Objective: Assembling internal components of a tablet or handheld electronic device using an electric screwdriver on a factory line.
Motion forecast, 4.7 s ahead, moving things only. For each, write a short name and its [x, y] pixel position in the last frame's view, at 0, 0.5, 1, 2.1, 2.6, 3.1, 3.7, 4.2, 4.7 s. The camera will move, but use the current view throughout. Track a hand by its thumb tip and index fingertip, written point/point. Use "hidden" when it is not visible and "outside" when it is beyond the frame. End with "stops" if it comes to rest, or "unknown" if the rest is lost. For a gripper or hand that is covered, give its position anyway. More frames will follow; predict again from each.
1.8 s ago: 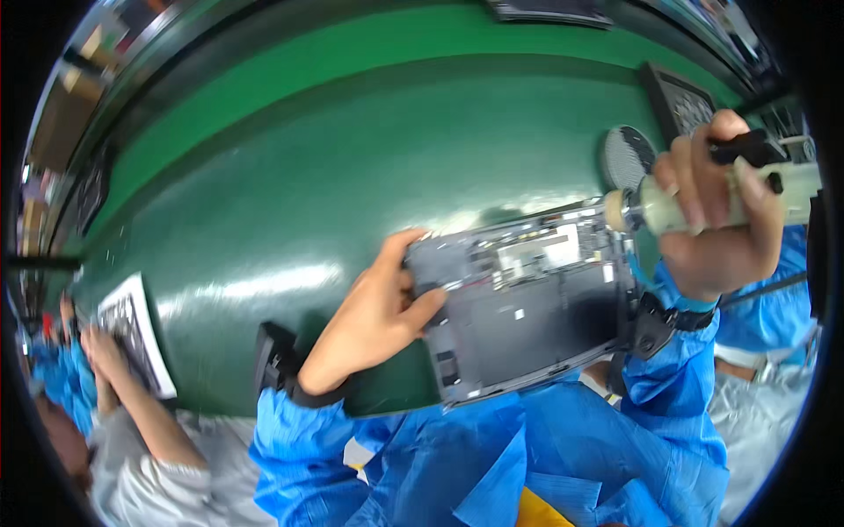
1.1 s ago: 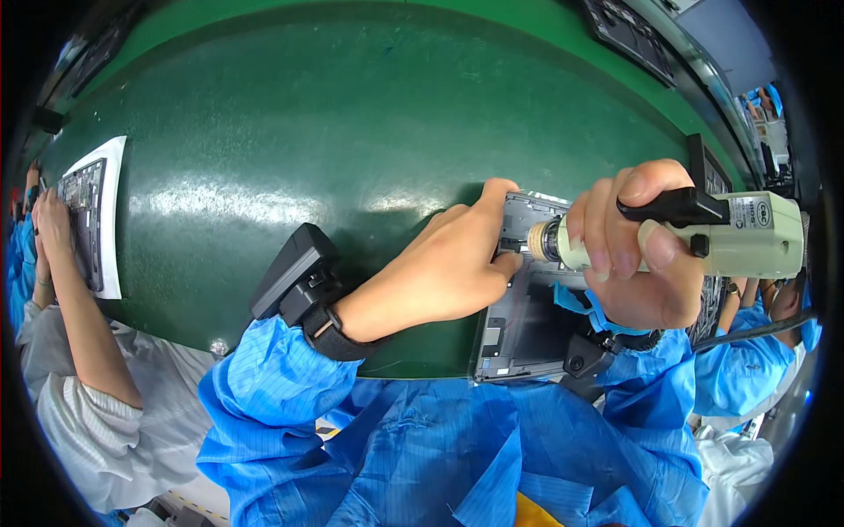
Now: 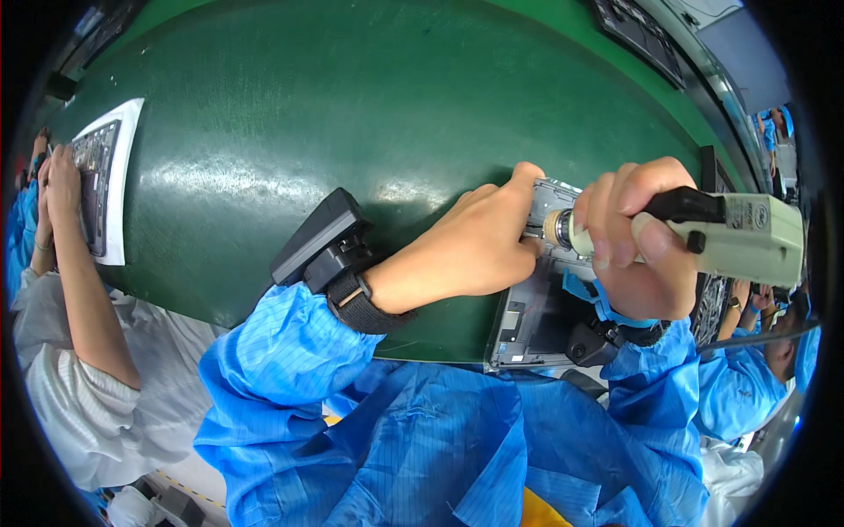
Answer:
pale green electric screwdriver: [686, 235] [775, 233] [797, 242] [747, 252] [610, 316] [590, 316] [569, 330] [706, 321] [743, 276]
open gray tablet chassis: [551, 283] [588, 274] [534, 275] [586, 273] [512, 293] [510, 292] [508, 294] [541, 295] [549, 285]
left hand: [529, 244]/[533, 188] [509, 232]/[502, 180] [473, 212]/[460, 169] [509, 225]/[506, 180] [511, 237]/[508, 188] [517, 232]/[516, 193] [517, 232]/[515, 198] [486, 262]/[486, 182] [460, 246]/[453, 172]
right hand: [649, 231]/[629, 201] [768, 225]/[753, 185] [729, 214]/[727, 197] [782, 260]/[767, 200] [656, 324]/[629, 239] [648, 313]/[612, 230] [608, 332]/[584, 266] [752, 300]/[744, 185] [732, 247]/[735, 227]

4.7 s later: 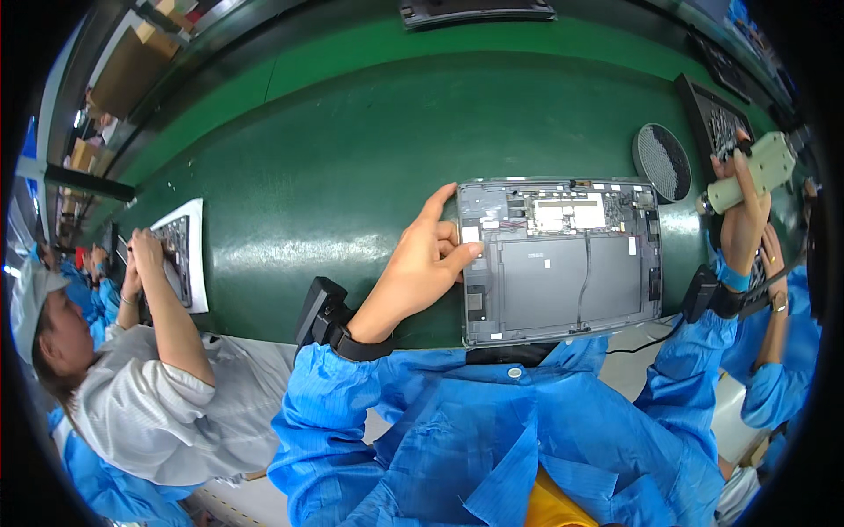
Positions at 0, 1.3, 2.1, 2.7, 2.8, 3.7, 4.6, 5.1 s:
pale green electric screwdriver: [752, 174] [744, 121] stops
open gray tablet chassis: [561, 260] [540, 258] [466, 171] [453, 71] [452, 41] [350, 12] stops
open gray tablet chassis: [477, 11] [477, 11] [477, 15] outside outside [529, 182] [598, 229] [598, 229]
left hand: [475, 249]/[455, 192] [456, 290]/[412, 259] [379, 168]/[352, 143] [384, 56]/[370, 52] [388, 33]/[368, 33] [732, 252]/[746, 228] unknown
right hand: [739, 154]/[737, 132] [637, 240]/[631, 205] [527, 6]/[551, 12] outside outside [655, 233]/[662, 211] [298, 454]/[276, 440] [637, 368]/[624, 357]

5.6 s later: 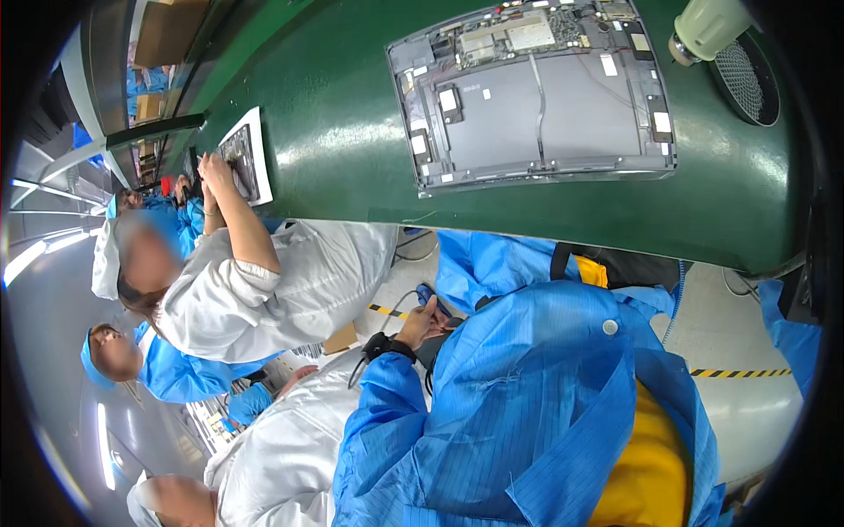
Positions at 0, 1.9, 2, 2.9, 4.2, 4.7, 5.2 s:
small black speaker module: [450, 103] [450, 103] [450, 103] [458, 110] [443, 91] [433, 76] [422, 72]
left hand: [436, 303]/[444, 317] [455, 48]/[452, 51] [449, 50]/[442, 54] [480, 153]/[483, 100] [473, 123]/[454, 75] [480, 130]/[460, 88] [450, 97]/[444, 87]
right hand: [640, 384]/[639, 382] [627, 136]/[637, 110] [595, 146]/[604, 118] [492, 117]/[499, 112] [496, 82]/[499, 77] [486, 72]/[488, 71] [471, 72]/[474, 75]

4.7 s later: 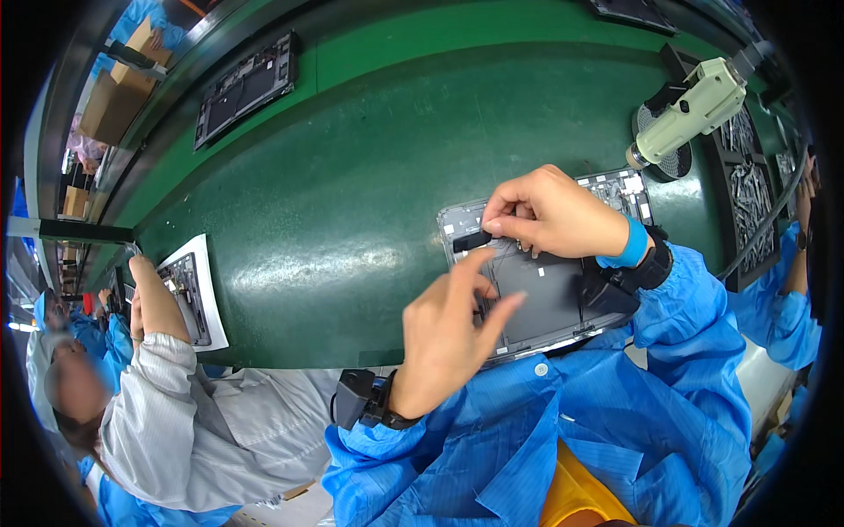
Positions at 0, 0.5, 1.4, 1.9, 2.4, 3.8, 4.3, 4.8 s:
pale green electric screwdriver: [692, 112] [692, 112] [692, 112] [692, 112] [692, 112] [742, 125] [732, 124] [732, 123]
small black speaker module: [471, 242] [470, 240] [468, 269] [467, 269] [456, 264] hidden hidden hidden
left hand: [496, 286]/[483, 249] [460, 253]/[460, 246] [481, 289]/[465, 246] [479, 293]/[456, 248] [473, 286]/[446, 225] [444, 266]/[442, 214] [441, 271]/[439, 216] [452, 266]/[437, 204]
right hand: [498, 227]/[496, 224] [491, 231]/[487, 230] [487, 259]/[482, 252] [488, 265]/[482, 259] [482, 255]/[473, 250] [702, 98]/[702, 95] [691, 99]/[692, 101] [698, 106]/[693, 99]

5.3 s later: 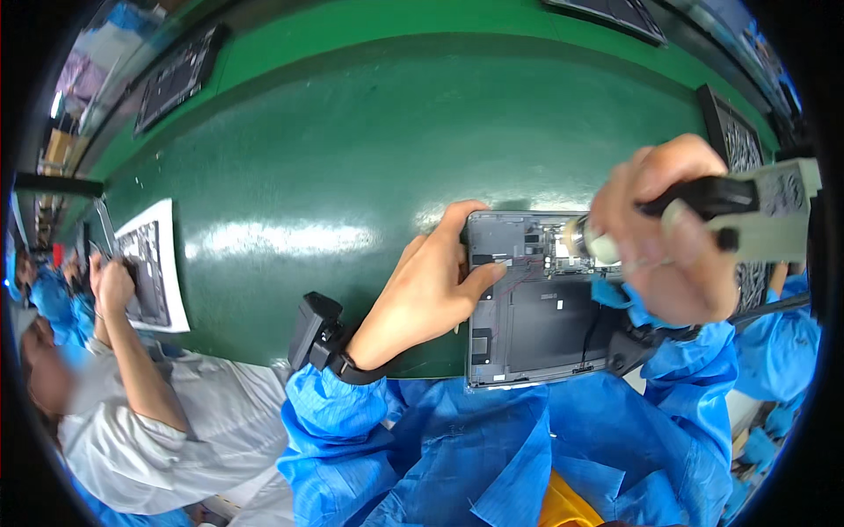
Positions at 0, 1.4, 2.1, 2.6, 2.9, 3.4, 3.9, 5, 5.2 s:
pale green electric screwdriver: [705, 221] [582, 256] [673, 185] [781, 190] [775, 190] [775, 194] [768, 188] [664, 278] [640, 292]
open gray tablet chassis: [551, 298] [542, 302] [553, 291] [575, 289] [584, 290] [581, 285] [582, 285] [554, 283] [559, 280]
left hand: [490, 267]/[474, 211] [512, 265]/[498, 209] [502, 259]/[485, 201] [462, 248]/[459, 202] [466, 252]/[449, 204] [451, 254]/[434, 208] [450, 255]/[431, 207] [510, 289]/[456, 197] [517, 283]/[467, 189]
right hand: [672, 219]/[636, 172] [554, 258]/[524, 206] [677, 166]/[583, 74] [810, 227]/[781, 153] [800, 221]/[762, 141] [789, 227]/[752, 145] [785, 217]/[745, 141] unknown

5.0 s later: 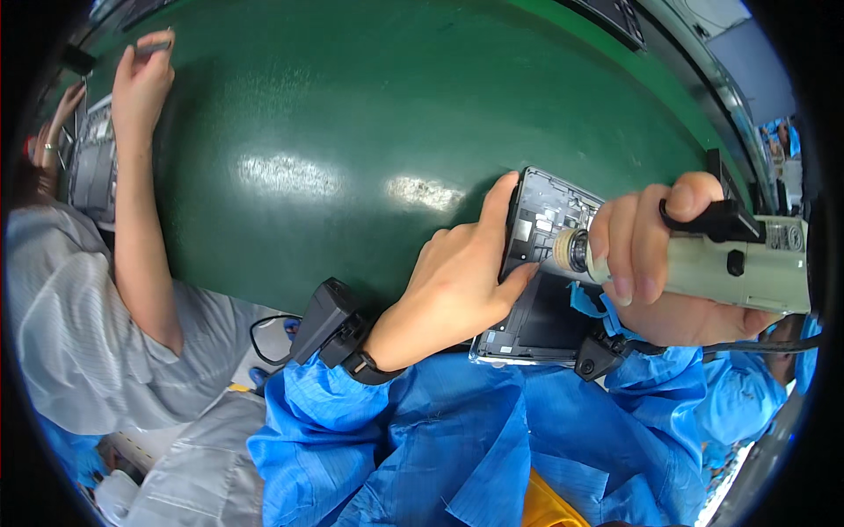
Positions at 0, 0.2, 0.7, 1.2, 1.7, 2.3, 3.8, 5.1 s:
pale green electric screwdriver: [699, 261] [680, 269] [672, 263] [660, 277] [688, 246] [739, 272] [794, 338] hidden
open gray tablet chassis: [547, 274] [550, 274] [551, 274] [553, 274] [557, 272] [570, 261] [574, 277] [613, 264]
open gray tablet chassis: [609, 18] [609, 18] [609, 18] [609, 18] [609, 18] [609, 18] [609, 18] [576, 35]
left hand: [514, 267]/[496, 173] [522, 263]/[511, 170] [533, 264]/[520, 175] [541, 258]/[529, 171] [537, 249]/[520, 166] [493, 218]/[471, 204] [492, 324]/[471, 294] [550, 297]/[522, 260]
right hand: [776, 309]/[670, 168] [765, 329]/[662, 187] [760, 321]/[654, 184] [754, 364]/[628, 188] [771, 275]/[624, 147] [748, 286]/[748, 241] [766, 299]/[784, 264] [629, 64]/[625, 62]

